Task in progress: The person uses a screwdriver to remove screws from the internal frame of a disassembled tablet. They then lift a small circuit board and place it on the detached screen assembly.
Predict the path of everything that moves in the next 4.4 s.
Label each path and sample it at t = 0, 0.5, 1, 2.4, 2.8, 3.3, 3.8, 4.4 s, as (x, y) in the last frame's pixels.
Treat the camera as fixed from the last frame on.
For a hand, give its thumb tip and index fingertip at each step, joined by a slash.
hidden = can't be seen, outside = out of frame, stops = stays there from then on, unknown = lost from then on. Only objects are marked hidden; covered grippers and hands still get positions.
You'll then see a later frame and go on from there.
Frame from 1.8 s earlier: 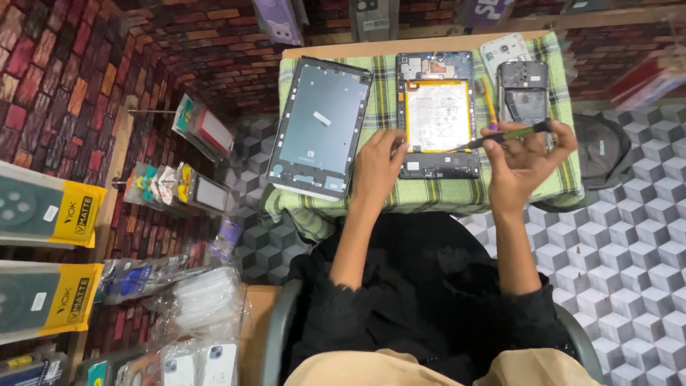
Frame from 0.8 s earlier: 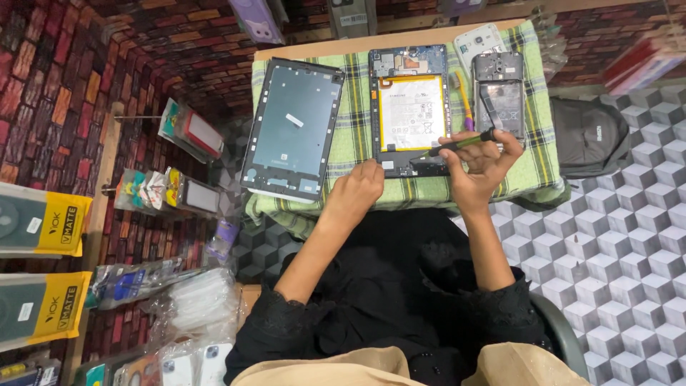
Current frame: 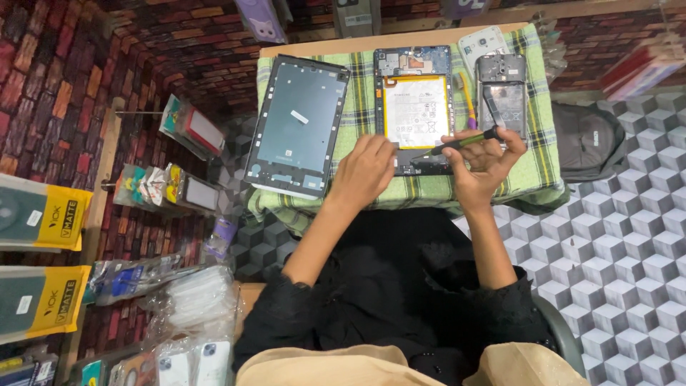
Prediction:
black and green precision screwdriver: (454, 145) (448, 156) (437, 148) (408, 152) (409, 157) stops
left hand: (393, 164)/(391, 153) (403, 166)/(401, 157) (397, 165)/(395, 155) (387, 173)/(385, 163) (387, 174)/(384, 164) (383, 177)/(383, 164) stops
right hand: (447, 148)/(495, 130) (436, 163)/(474, 143) (426, 153)/(459, 134) (416, 160)/(430, 132) (413, 158)/(430, 133) (410, 163)/(427, 135) (404, 159)/(424, 132) (415, 162)/(431, 136)

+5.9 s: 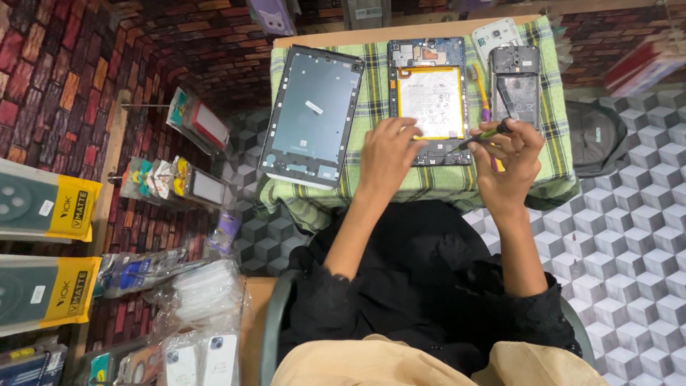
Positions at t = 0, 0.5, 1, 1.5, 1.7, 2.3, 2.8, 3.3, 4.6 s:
black and green precision screwdriver: (478, 138) (469, 137) (468, 139) (470, 136) (470, 136) (470, 136) (460, 136) stops
right hand: (473, 143)/(508, 120) (464, 143)/(497, 120) (465, 144)/(497, 123) (467, 143)/(497, 119) (464, 143)/(495, 118) (464, 142)/(494, 118) (464, 143)/(485, 115) (458, 140)/(486, 116) (459, 142)/(485, 111)

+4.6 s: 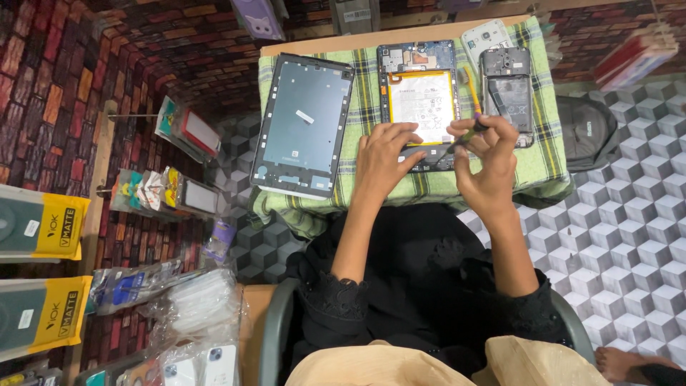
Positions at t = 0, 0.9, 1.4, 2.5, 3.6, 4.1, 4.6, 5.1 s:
black and green precision screwdriver: (460, 144) (464, 141) (481, 153) (466, 152) stops
left hand: (423, 157)/(417, 143) (429, 166)/(426, 158) (354, 144)/(346, 142) (421, 152)/(416, 145) stops
right hand: (456, 148)/(482, 116) (456, 151)/(501, 123) (472, 160)/(511, 135) (455, 161)/(482, 139) (466, 151)/(496, 129) (468, 161)/(491, 140) stops

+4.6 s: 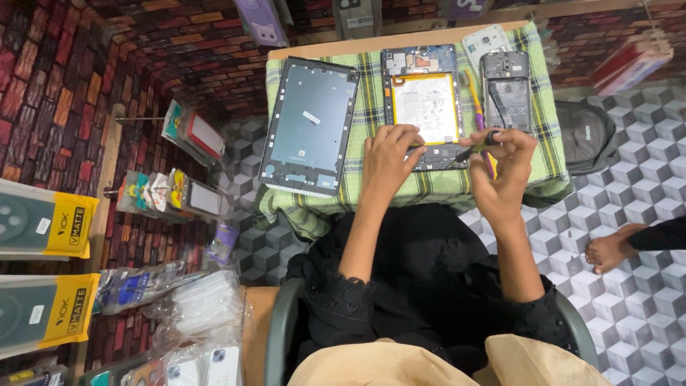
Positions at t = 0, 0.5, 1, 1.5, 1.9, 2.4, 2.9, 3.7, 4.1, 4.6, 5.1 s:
black and green precision screwdriver: (475, 149) (472, 148) (470, 142) (478, 140) (489, 145) (521, 153) (538, 164) (493, 140) (481, 136) stops
left hand: (425, 151)/(419, 146) (423, 150)/(418, 145) (424, 150)/(419, 144) (434, 166)/(432, 151) (436, 165)/(431, 156) (442, 175)/(440, 174) (394, 165)/(397, 156) (416, 138)/(414, 135) stops
right hand: (471, 154)/(496, 137) (468, 156)/(495, 138) (457, 154)/(491, 121) (465, 152)/(511, 127) (476, 153)/(533, 133) (504, 162)/(569, 144) (519, 170)/(589, 157) (477, 149)/(526, 126) (470, 143)/(509, 119) (470, 145)/(506, 122) (468, 144)/(503, 122)

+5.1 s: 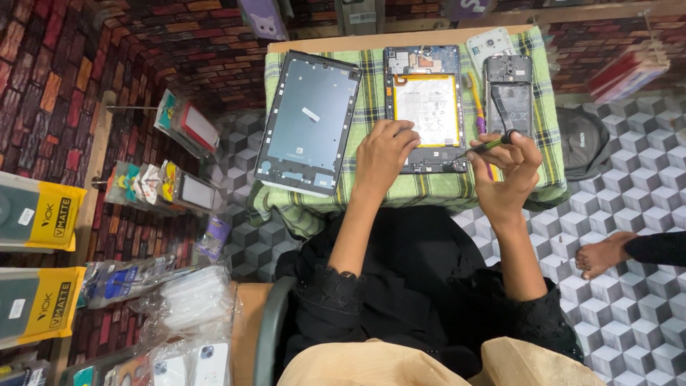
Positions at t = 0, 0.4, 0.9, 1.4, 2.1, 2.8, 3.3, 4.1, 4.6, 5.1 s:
black and green precision screwdriver: (485, 147) (484, 147) (482, 145) (482, 146) (482, 147) (473, 139) (475, 139) stops
right hand: (472, 151)/(511, 132) (471, 152)/(509, 132) (470, 149)/(508, 129) (470, 152)/(509, 131) (470, 152)/(507, 131) (467, 145)/(496, 120) (477, 145)/(502, 119) (480, 144)/(510, 121) (480, 137)/(513, 115) (482, 143)/(510, 118)

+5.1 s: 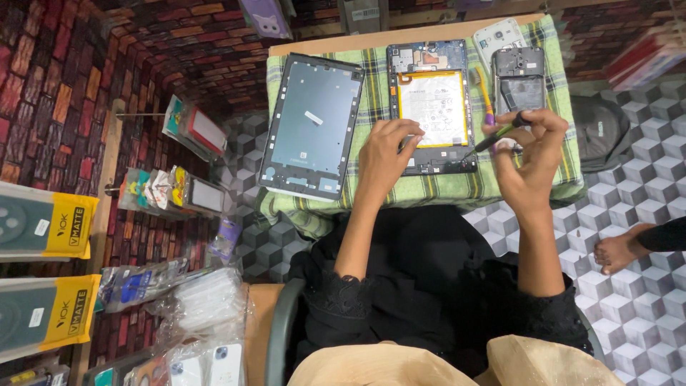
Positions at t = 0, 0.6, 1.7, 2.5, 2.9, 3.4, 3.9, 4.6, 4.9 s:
black and green precision screwdriver: (491, 139) (492, 143) (494, 141) (499, 123) (472, 114) (479, 122) (446, 142) (418, 146) (410, 148)
left hand: (420, 137)/(421, 135) (426, 143)/(427, 140) (423, 151)/(426, 143) (429, 146)/(431, 136) (415, 134)/(415, 132) (331, 128)/(330, 121) (405, 147)/(401, 137) (403, 152)/(395, 138) (403, 151)/(394, 139)
right hand: (494, 142)/(525, 116) (494, 141)/(527, 113) (500, 143)/(530, 115) (496, 132)/(544, 106) (463, 122)/(520, 99) (475, 126)/(530, 110) (444, 147)/(487, 120) (416, 156)/(438, 132) (408, 158)/(425, 135)

